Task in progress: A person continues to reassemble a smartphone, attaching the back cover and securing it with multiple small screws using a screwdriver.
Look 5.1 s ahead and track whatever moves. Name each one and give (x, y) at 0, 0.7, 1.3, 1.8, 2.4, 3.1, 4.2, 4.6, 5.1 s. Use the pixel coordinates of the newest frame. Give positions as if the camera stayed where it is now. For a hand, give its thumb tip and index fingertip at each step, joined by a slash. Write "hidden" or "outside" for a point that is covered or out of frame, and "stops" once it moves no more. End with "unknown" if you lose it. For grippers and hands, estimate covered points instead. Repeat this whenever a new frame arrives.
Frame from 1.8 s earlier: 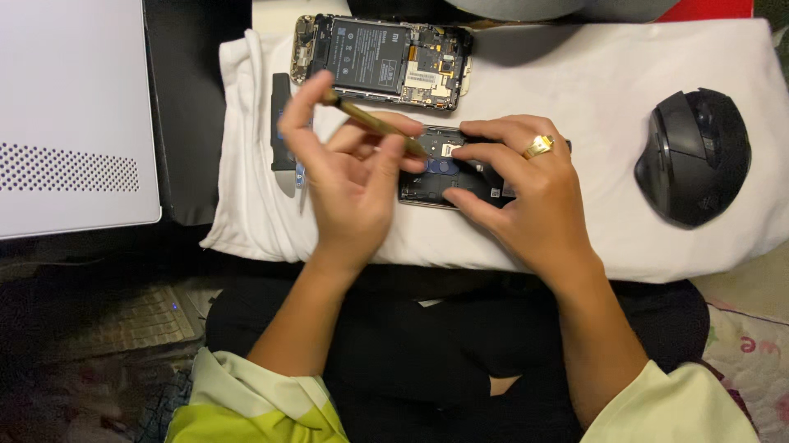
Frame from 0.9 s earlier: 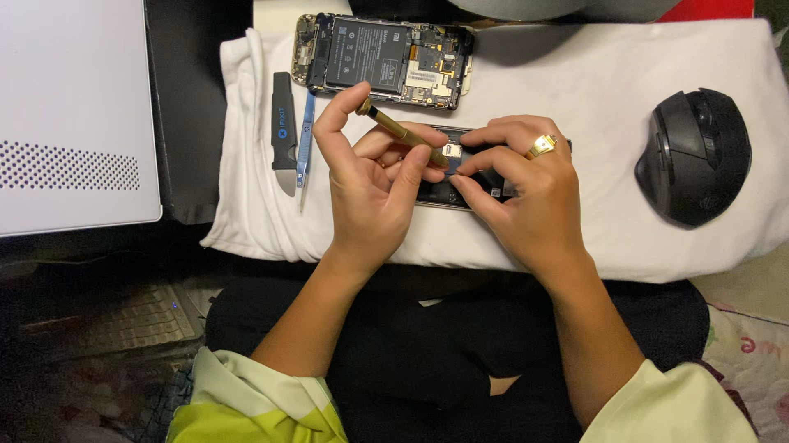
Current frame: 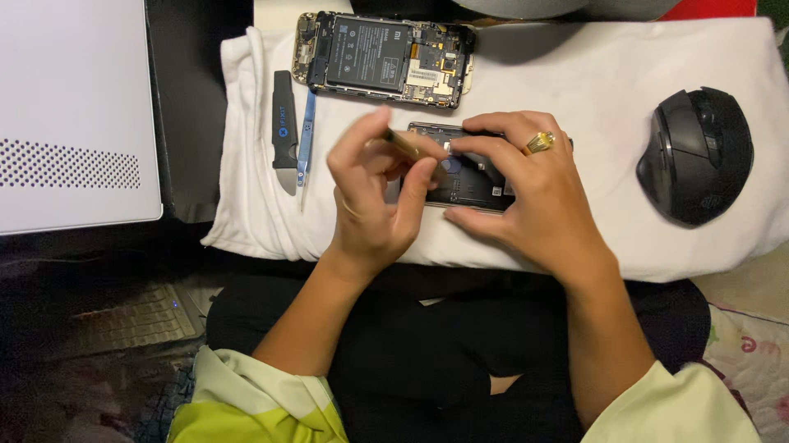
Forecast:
gold precision screwdriver: (413, 149) (439, 164) hidden hidden hidden hidden hidden hidden hidden
left hand: (427, 167)/(386, 119) (445, 181)/(430, 144) (455, 190)/(467, 176) (453, 195)/(467, 181) (452, 193)/(464, 185) (461, 201)/(468, 191) (465, 205)/(474, 196) (470, 217)/(479, 209) (471, 211)/(479, 197)

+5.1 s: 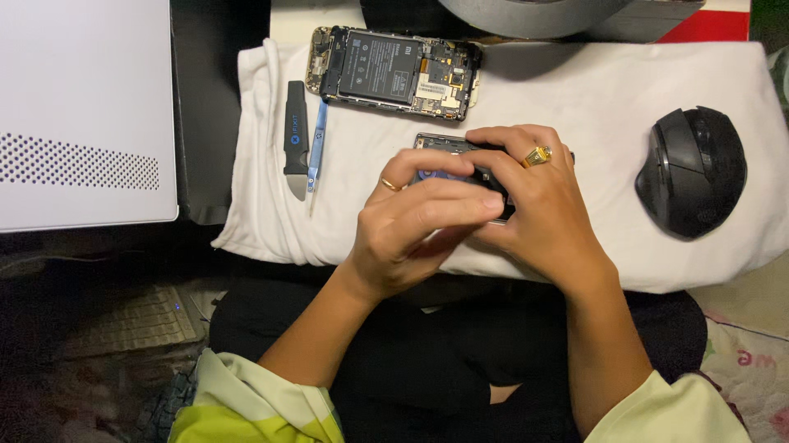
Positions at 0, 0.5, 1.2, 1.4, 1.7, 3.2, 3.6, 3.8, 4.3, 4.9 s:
gold precision screwdriver: hidden (381, 191) (391, 203) (380, 187) (344, 189) hidden hidden hidden hidden hidden
black phone with blue camera surround: (491, 180) (532, 183) (567, 105) stops
opened black phone with exposed circuit board: (401, 74) (401, 74) (401, 74) (401, 74) (401, 74) (405, 100) (453, 147) (457, 163) (384, 170) (330, 154)
black Mi phone battery: (380, 69) (380, 69) (380, 69) (380, 69) (380, 69) (384, 92) (405, 99) (419, 103) (454, 114) (370, 42)
left hand: (478, 219)/(486, 205) (366, 178)/(366, 160) (381, 178)/(378, 165) (369, 173)/(360, 158) (322, 163)/(311, 151) (279, 148)/(283, 135) (405, 177)/(370, 101) (479, 245)/(437, 117) (372, 130)/(373, 129) (279, 117)/(292, 76)
right hand: (462, 214)/(462, 165) (511, 217)/(521, 156) (546, 141)/(538, 111) (507, 150)/(506, 110) (408, 141)/(407, 69) (397, 147)/(390, 48) (458, 145)/(454, 101) (451, 164)/(457, 106) (438, 124)/(426, 82) (366, 55)/(344, 44)

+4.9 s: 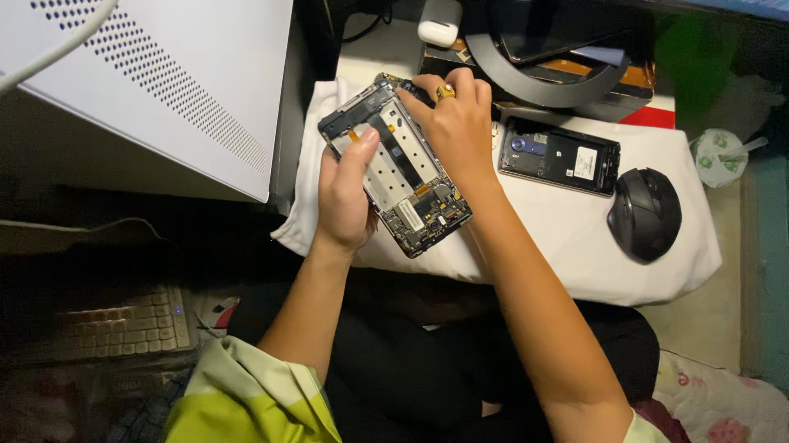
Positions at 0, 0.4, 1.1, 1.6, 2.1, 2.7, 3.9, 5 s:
gold precision screwdriver: hidden hidden hidden (421, 167) (429, 157) (452, 155) (476, 155) (475, 158)
opened black phone with exposed circuit board: (396, 170) (413, 177) (462, 185) (511, 221) (511, 217) (505, 213) stops
black Mi phone battery: (419, 94) (432, 100) (433, 109) stops
left hand: (371, 133)/(380, 106) (394, 141)/(405, 117) (451, 168)/(449, 148) (440, 160)/(450, 159) (445, 154)/(443, 152) (463, 172)/(447, 126) (468, 168)/(485, 129) (474, 170)/(488, 131)
right hand: (414, 102)/(400, 91) (428, 129)/(412, 95) (443, 250)/(487, 145) (495, 260)/(502, 192) (466, 251)/(479, 184) (466, 249)/(473, 190) stops

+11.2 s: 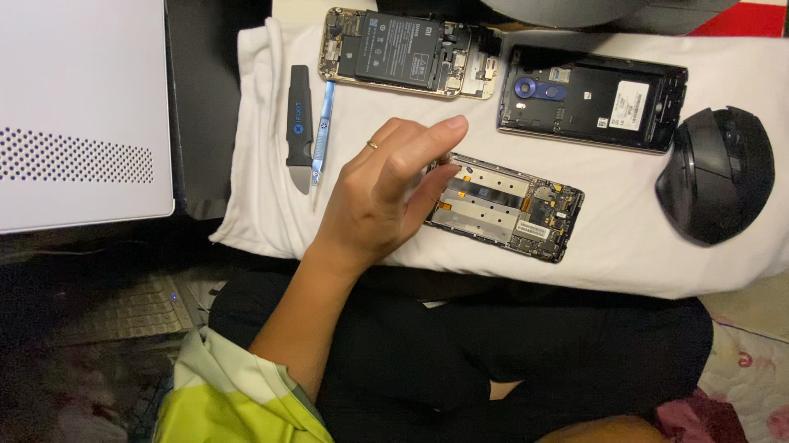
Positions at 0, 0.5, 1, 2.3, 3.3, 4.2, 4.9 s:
gold precision screwdriver: hidden hidden hidden (447, 148) (375, 112) (408, 128) (433, 154)
left hand: (452, 162)/(450, 130) (450, 171)/(467, 141) (456, 166)/(463, 133) (447, 162)/(454, 114) (397, 119)/(380, 101) (430, 154)/(388, 76) (443, 175)/(429, 112)

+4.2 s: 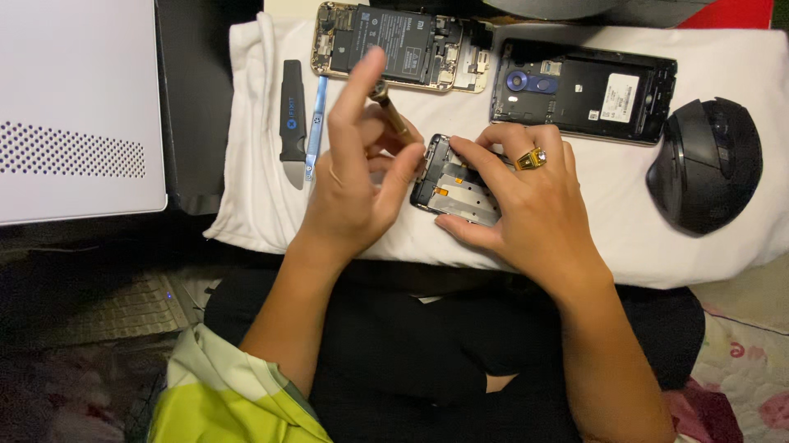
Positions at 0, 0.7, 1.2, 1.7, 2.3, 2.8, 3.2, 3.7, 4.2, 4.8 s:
gold precision screwdriver: (396, 119) (421, 145) hidden hidden hidden hidden hidden (434, 153) (354, 101) (351, 101)
left hand: (418, 146)/(374, 66) (431, 167)/(416, 102) (434, 173)/(464, 150) (451, 175)/(448, 140) (449, 174)/(445, 137) (449, 173)/(453, 136) (447, 173)/(458, 135) (441, 169)/(448, 120) (386, 114)/(347, 69) (376, 107)/(355, 92)
right hand: (440, 218)/(454, 141) (440, 217)/(456, 140) (439, 216)/(468, 152) (441, 214)/(457, 141) stops

